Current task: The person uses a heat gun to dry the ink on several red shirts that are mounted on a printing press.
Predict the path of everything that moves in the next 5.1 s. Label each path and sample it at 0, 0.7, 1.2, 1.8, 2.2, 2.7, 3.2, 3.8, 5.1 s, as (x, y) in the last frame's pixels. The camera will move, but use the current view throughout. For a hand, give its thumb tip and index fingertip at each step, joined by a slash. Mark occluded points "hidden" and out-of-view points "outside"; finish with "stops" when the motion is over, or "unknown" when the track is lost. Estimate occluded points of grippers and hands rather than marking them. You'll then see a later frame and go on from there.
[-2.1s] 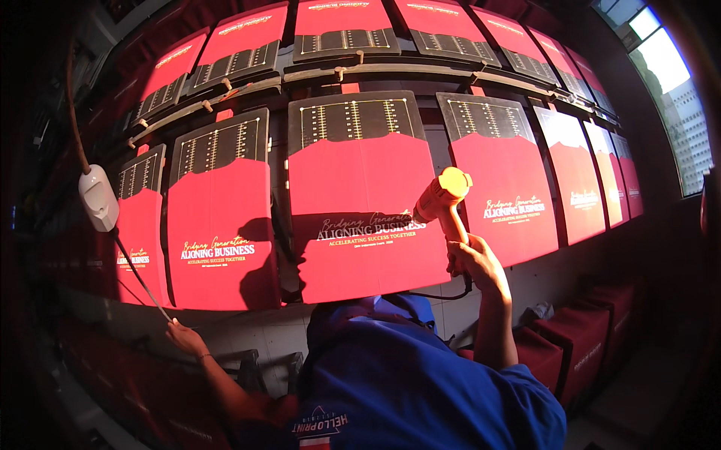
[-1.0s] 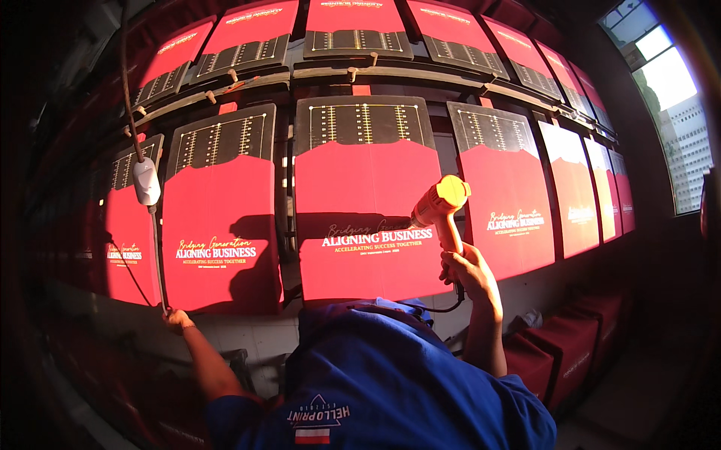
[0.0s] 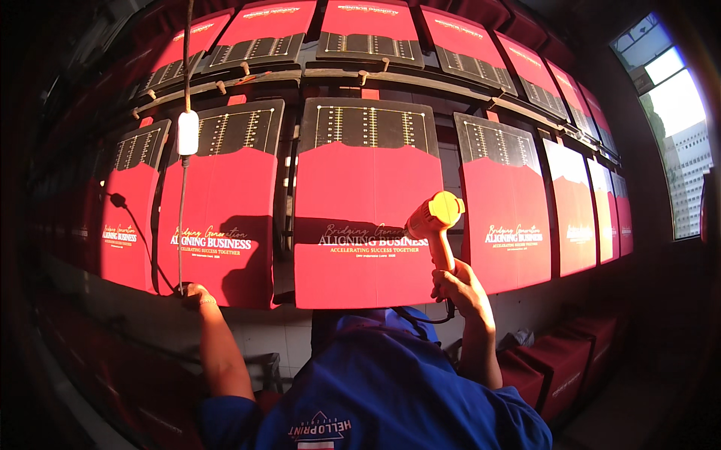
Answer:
orange heat gun: (437, 218) (421, 214) (413, 214) (405, 213) (407, 204) (389, 218) (380, 217) (379, 213) (355, 209)
power cord with white socket: (187, 134) (190, 132) (185, 130) (188, 134) (181, 132) (187, 134) (182, 146) (143, 141) (148, 160)
left hand: (188, 283)/(193, 284) (188, 283)/(193, 283) (188, 283)/(193, 283) (188, 284)/(192, 283) (186, 284)/(191, 282) (188, 286)/(194, 281) (178, 292)/(178, 285) (164, 298)/(162, 290) (164, 298)/(167, 291)
right hand: (438, 269)/(435, 268) (426, 270)/(425, 268) (420, 268)/(418, 266) (414, 268)/(414, 269) (412, 259)/(411, 261) (397, 273)/(397, 275) (387, 271)/(387, 276) (370, 269)/(373, 272) (353, 268)/(356, 270)

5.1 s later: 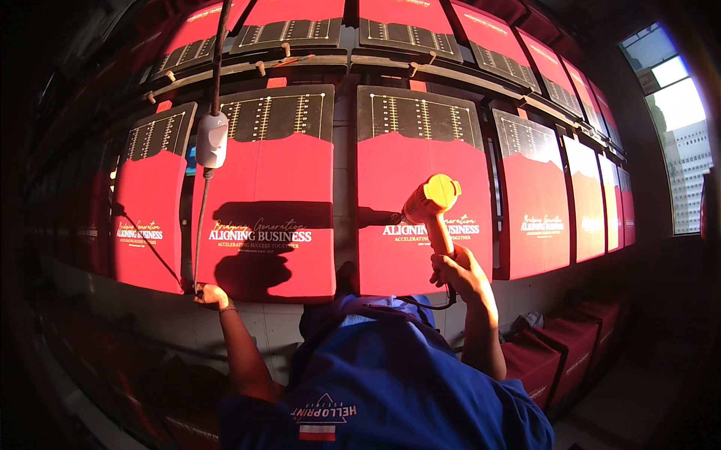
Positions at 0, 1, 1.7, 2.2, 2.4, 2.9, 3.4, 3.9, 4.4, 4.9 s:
orange heat gun: (435, 201) (413, 206) (418, 209) (424, 223) (427, 224) (451, 224) (470, 226) (481, 226) (488, 227) (500, 227)
power cord with white socket: (212, 142) (211, 134) (212, 137) (203, 125) (205, 132) (197, 122) (306, 69) stops
left hand: (191, 298)/(195, 290) (191, 298)/(195, 292) (190, 294)/(194, 290) (189, 291)/(193, 286) (191, 284)/(195, 278) (182, 272)/(185, 272) (211, 262)/(190, 260) (391, 227)/(376, 202) (404, 227)/(392, 202) (412, 249)/(402, 224)
right hand: (435, 257)/(435, 259) (423, 260)/(423, 262) (430, 264)/(429, 267) (433, 278)/(432, 280) (436, 277)/(435, 278) (453, 273)/(453, 278) (466, 273)/(462, 276) (476, 276)/(474, 279) (482, 276)/(480, 278) (493, 273)/(490, 277)

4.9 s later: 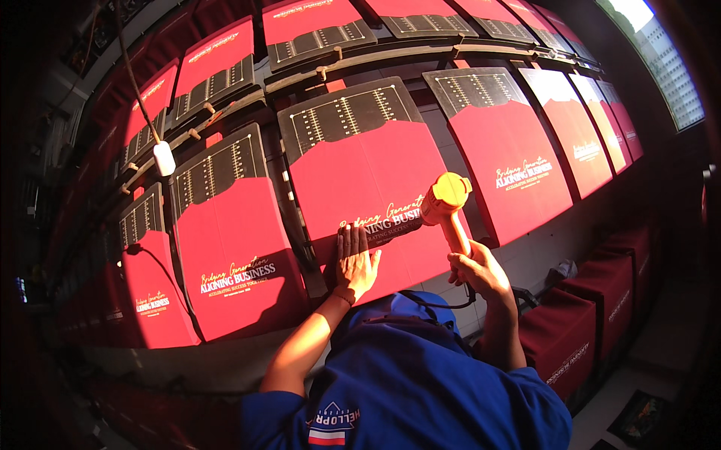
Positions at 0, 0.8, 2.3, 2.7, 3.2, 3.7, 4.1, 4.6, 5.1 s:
orange heat gun: (446, 200) (457, 200) (167, 278) (169, 277) (172, 270) (172, 269) (175, 271) (182, 264) (179, 273)
power cord with white socket: (164, 159) (164, 159) (82, 269) (105, 252) (99, 247) (88, 254) (105, 256) (90, 245) (90, 245)
left hand: (377, 248)/(359, 226) (375, 273)/(360, 249) (137, 344)/(143, 347) (144, 333)/(145, 334) (142, 333)/(142, 332) (143, 333)/(144, 334) (144, 326)/(139, 326) (154, 334)/(150, 335) (161, 329)/(156, 334)
right hand: (451, 254)/(453, 258) (460, 249)/(461, 255) (181, 312)/(193, 312) (183, 312)/(194, 312) (187, 308)/(197, 306) (185, 305)/(197, 305) (188, 310)/(200, 307) (196, 304)/(206, 301) (193, 313)/(205, 312)

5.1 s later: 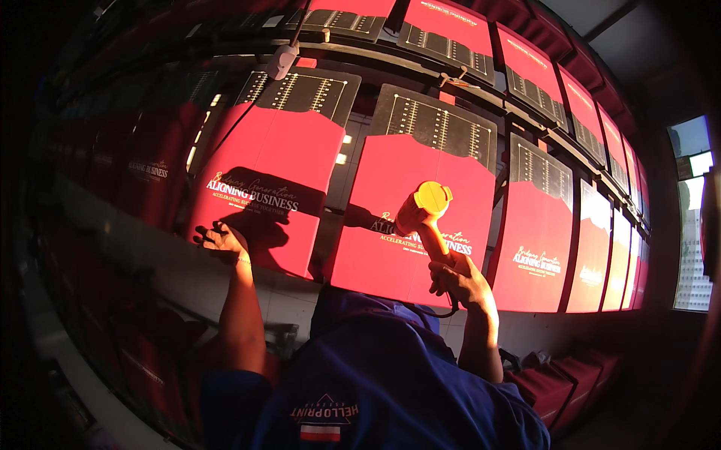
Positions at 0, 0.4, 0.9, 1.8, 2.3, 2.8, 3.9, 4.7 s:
orange heat gun: (426, 209) (426, 207) (442, 209) (459, 212) (462, 215) (461, 219) (494, 231) (500, 233)
left hand: (216, 225)/(201, 227) (208, 240)/(197, 230) (209, 232)/(198, 225) (212, 228)/(199, 228) (217, 224)/(198, 227) (265, 227)/(243, 217) (391, 206)/(387, 176) (395, 223)/(394, 194)
right hand: (433, 263)/(433, 266) (431, 262)/(433, 266) (443, 262)/(443, 264) (455, 265)/(452, 265) (459, 267)/(456, 269) (458, 269)/(456, 273) (472, 272)/(468, 277) (472, 271)/(468, 276)

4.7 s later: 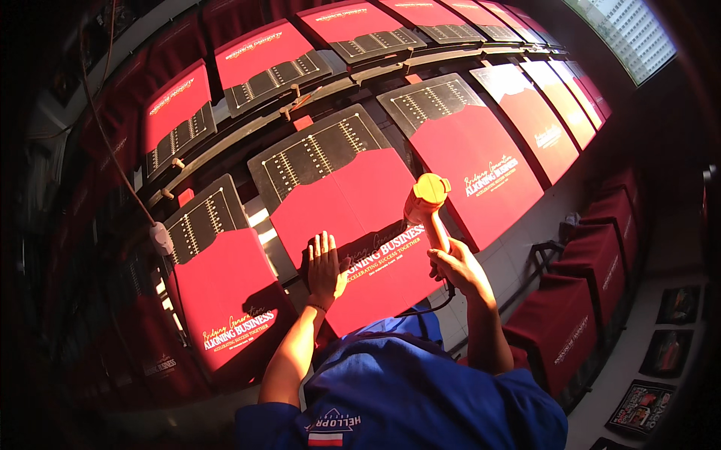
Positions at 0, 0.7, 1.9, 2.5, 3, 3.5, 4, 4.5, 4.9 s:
orange heat gun: (427, 200) (439, 207) (432, 225) (411, 238) (398, 243) (382, 251) (371, 257) (356, 264) (356, 267)
power cord with white socket: (161, 238) (161, 238) (161, 238) (161, 238) (161, 238) (161, 238) (165, 252) (134, 334) (170, 319)
left hand: (348, 258)/(328, 237) (355, 290)/(340, 266) (359, 286)/(343, 264) (360, 287)/(342, 264) (334, 301)/(313, 279) (184, 317)/(169, 317) (195, 360)/(195, 363) (221, 404)/(227, 406) (222, 404)/(227, 407)
right hand: (430, 252)/(432, 256) (442, 254)/(442, 258) (439, 275)/(440, 278) (425, 287)/(426, 289) (416, 295)/(415, 293) (407, 299)/(404, 297) (401, 304)/(397, 300) (393, 306)/(388, 301) (394, 305)/(391, 303)

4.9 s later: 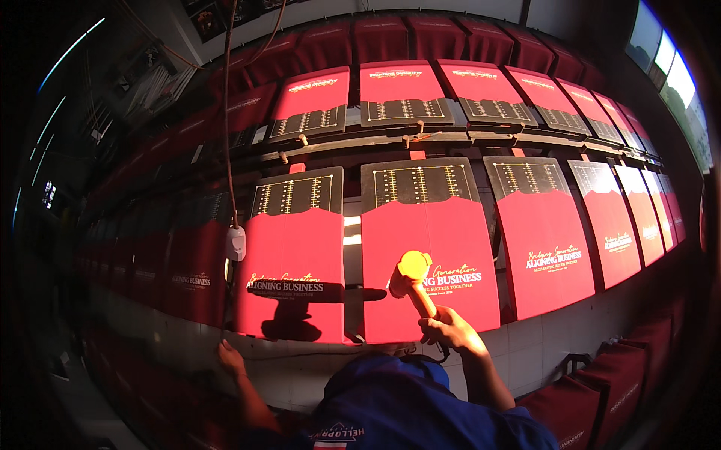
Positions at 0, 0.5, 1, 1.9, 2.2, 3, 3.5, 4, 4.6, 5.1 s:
orange heat gun: (411, 276) (381, 278) (233, 262) (227, 262) (233, 256) (240, 256) (241, 260) (247, 259) (257, 259) (257, 261)
power cord with white socket: (235, 243) (200, 233) (181, 228) (187, 224) stops
left hand: (223, 339)/(224, 344) (202, 323)/(204, 327) (195, 315)/(188, 318) (183, 305)/(178, 318) stops
right hand: (425, 319)/(424, 319) (384, 324)/(390, 321) (242, 299)/(250, 300) (233, 298)/(239, 298) (238, 294)/(244, 294) (245, 296)/(250, 297) (246, 300)/(251, 301) (251, 299)/(256, 297) (260, 299)/(266, 300) (260, 302)/(266, 304)

